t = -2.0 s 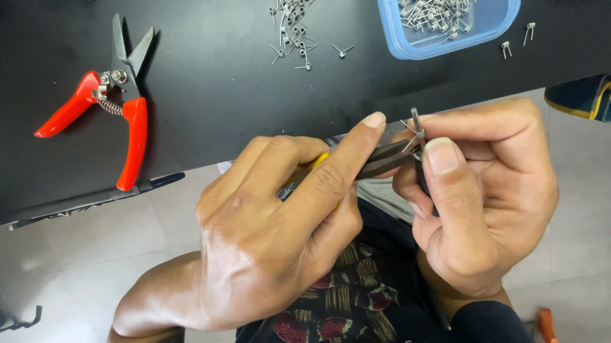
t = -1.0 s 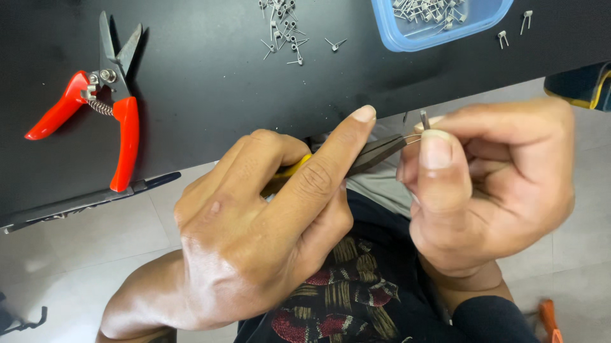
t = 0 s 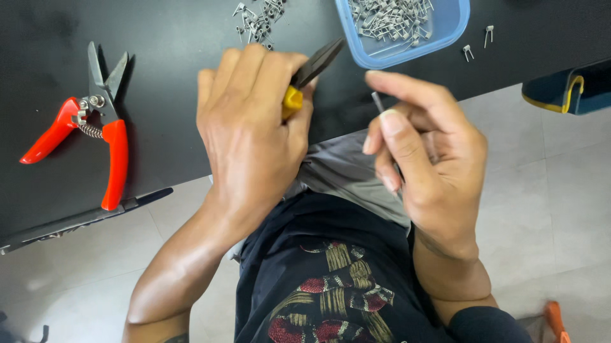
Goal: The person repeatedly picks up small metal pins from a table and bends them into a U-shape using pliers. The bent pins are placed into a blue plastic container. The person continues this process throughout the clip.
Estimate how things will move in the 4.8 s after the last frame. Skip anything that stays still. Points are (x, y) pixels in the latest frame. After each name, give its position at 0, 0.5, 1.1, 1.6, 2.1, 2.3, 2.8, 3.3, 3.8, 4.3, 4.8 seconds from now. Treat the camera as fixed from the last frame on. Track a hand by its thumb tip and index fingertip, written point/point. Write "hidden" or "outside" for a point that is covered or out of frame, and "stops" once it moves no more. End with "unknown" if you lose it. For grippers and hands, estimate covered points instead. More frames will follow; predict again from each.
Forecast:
yellow-handled flat pliers: (299, 84) (286, 187) (293, 176) (317, 167) (324, 189) (321, 189) (307, 180) (323, 172) (317, 183) (315, 185) (236, 86)
black-handled metal rod: (390, 141) (371, 175) (387, 133) (425, 166) (396, 150) (411, 183) (403, 168) (402, 175) (408, 178) (409, 166) (426, 75)
small coiled metal pin: hidden (337, 134) (378, 118) (379, 126) (391, 141) (392, 156) (398, 133) (398, 141) (398, 151) (402, 155) hidden
left hand: (305, 79)/(300, 74) (326, 143)/(322, 139) (310, 147)/(317, 128) (315, 161)/(334, 121) (322, 174)/(340, 145) (322, 173)/(344, 145) (306, 170)/(337, 142) (318, 156)/(354, 130) (305, 163)/(345, 143) (294, 167)/(340, 140) (236, 103)/(244, 50)
right hand: (388, 113)/(373, 80) (365, 152)/(333, 124) (394, 122)/(377, 107) (389, 131)/(399, 116) (405, 145)/(414, 137) (408, 154)/(406, 164) (418, 143)/(418, 134) (411, 147)/(415, 144) (412, 139)/(395, 157) (420, 143)/(430, 148) (432, 75)/(451, 13)

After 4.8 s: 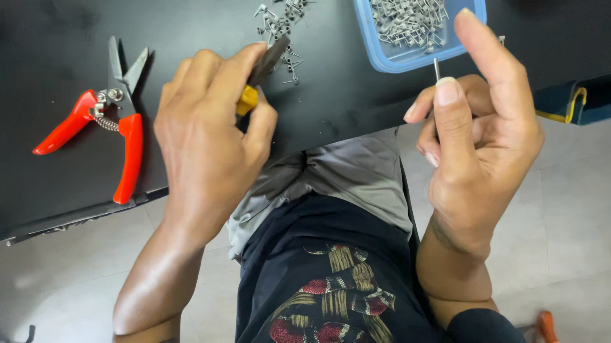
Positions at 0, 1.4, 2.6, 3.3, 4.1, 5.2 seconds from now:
yellow-handled flat pliers: (253, 86) (307, 193) (322, 189) (319, 176) (316, 180) (290, 100)
black-handled metal rod: (439, 81) (382, 163) (413, 185) (398, 180) (409, 179) (373, 116)
small coiled metal pin: hidden (348, 123) (394, 159) (393, 151) (402, 152) hidden
left hand: (252, 102)/(263, 52) (301, 150)/(333, 130) (328, 184)/(350, 148) (313, 165)/(348, 135) (300, 158)/(345, 135) (297, 97)/(289, 95)
right hand: (446, 81)/(465, 24) (370, 127)/(351, 113) (410, 156)/(402, 163) (413, 162)/(417, 151) (415, 142)/(414, 147) (380, 117)/(364, 85)

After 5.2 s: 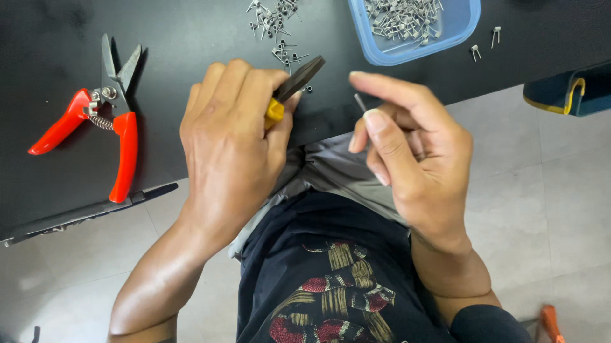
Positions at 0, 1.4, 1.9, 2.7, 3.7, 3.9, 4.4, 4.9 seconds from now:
yellow-handled flat pliers: (282, 97) (314, 175) (328, 189) (313, 179) (314, 174) (315, 176) (322, 177) (306, 94)
black-handled metal rod: (366, 112) (420, 169) (402, 144) (408, 172) (401, 168) (399, 132) (422, 168) (388, 110)
small coiled metal pin: hidden (385, 127) (401, 140) (404, 139) (394, 143) (393, 139) (421, 138) hidden
small coiled metal pin: (308, 89) (308, 89) (308, 89) (308, 89) (308, 89) (308, 89) (308, 89) (331, 113)
left hand: (289, 94)/(280, 92) (328, 173)/(344, 128) (318, 172)/(339, 134) (307, 165)/(342, 138) (303, 155)/(340, 129) (304, 157)/(339, 127) (312, 163)/(350, 138) (310, 91)/(303, 89)
right hand: (372, 113)/(356, 81) (391, 136)/(397, 121) (411, 144)/(430, 128) (423, 152)/(426, 138) (408, 131)/(411, 137) (402, 132)/(406, 132) (446, 131)/(446, 138) (395, 107)/(385, 86)

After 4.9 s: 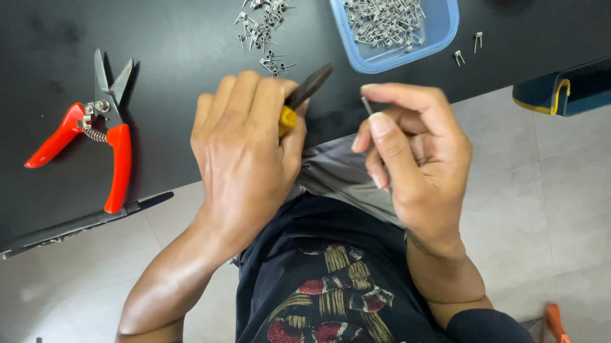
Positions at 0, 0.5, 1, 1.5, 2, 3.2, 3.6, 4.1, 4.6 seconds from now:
yellow-handled flat pliers: (293, 105) (278, 165) (309, 167) (321, 187) (314, 187) (312, 188) (310, 190) (205, 99) (250, 26)
black-handled metal rod: (372, 119) (357, 168) (407, 163) (387, 141) (398, 184) (402, 184) (401, 161) (424, 73) (379, 109)
small coiled metal pin: (313, 122) (339, 154) (358, 126) (383, 140) (378, 150) (388, 160) (389, 162) hidden hidden
left hand: (297, 102)/(289, 101) (331, 158)/(327, 156) (309, 158)/(326, 116) (316, 172)/(335, 139) (313, 171)/(335, 137) (305, 169)/(340, 147) (293, 164)/(337, 144) (224, 86)/(232, 70) (230, 72)/(245, 37)
right hand: (378, 117)/(369, 96) (357, 159)/(355, 151) (366, 128)/(379, 121) (393, 143)/(407, 132) (397, 154)/(393, 149) (403, 149)/(390, 163) (410, 151)/(419, 154) (436, 76)/(443, 24) (386, 112)/(374, 87)

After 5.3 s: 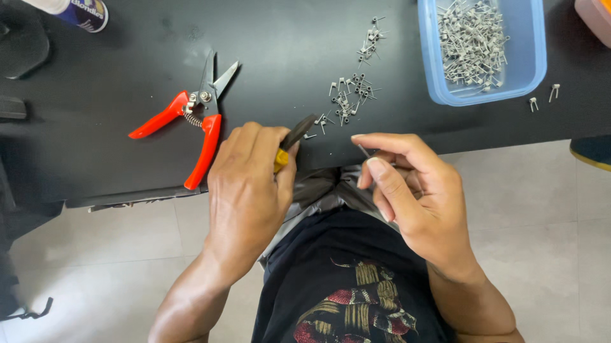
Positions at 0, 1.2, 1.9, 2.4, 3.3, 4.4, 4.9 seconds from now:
yellow-handled flat pliers: (285, 150) (341, 175) (369, 209) (367, 206) (379, 211) (285, 151) (292, 149)
black-handled metal rod: (370, 160) (443, 185) (434, 175) (443, 210) (455, 211) (485, 142) (357, 160)
small coiled metal pin: hidden (403, 144) (431, 174) (431, 182) (448, 189) (487, 96) hidden
small coiled metal pin: (307, 136) (307, 136) (307, 136) (307, 136) (307, 136) (307, 136) (335, 142)
left hand: (290, 146)/(285, 143) (349, 173)/(366, 134) (362, 197)/(389, 169) (363, 192)/(389, 166) (372, 196)/(407, 176) (294, 141)/(305, 119) (326, 147)/(319, 145)
right hand: (376, 163)/(359, 142) (406, 151)/(420, 144) (437, 182)/(437, 164) (450, 185)/(442, 179) (465, 185)/(449, 192) (500, 108)/(494, 104) (362, 156)/(340, 140)

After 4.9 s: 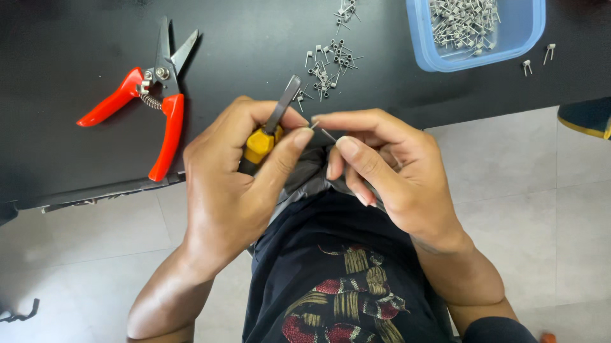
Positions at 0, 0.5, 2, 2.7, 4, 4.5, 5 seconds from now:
yellow-handled flat pliers: (265, 135) (287, 149) (342, 169) (352, 186) (369, 196) (348, 180) (321, 171)
black-handled metal rod: (339, 145) (360, 134) (450, 177) (430, 182) (454, 188) (431, 145) (468, 149)
small coiled metal pin: (313, 125) hidden (401, 133) (421, 148) (445, 162) (424, 152) (461, 131)
left hand: (303, 131)/(296, 129) (317, 120)/(310, 108) (343, 166)/(366, 121) (354, 174)/(377, 139) (359, 177)/(396, 151) (336, 159)/(379, 130) (326, 154)/(341, 122)
right hand: (344, 141)/(320, 123) (366, 137)/(347, 105) (408, 134)/(423, 131) (438, 149)/(436, 148) (465, 155)/(440, 167) (441, 142)/(448, 143) (490, 121)/(486, 135)

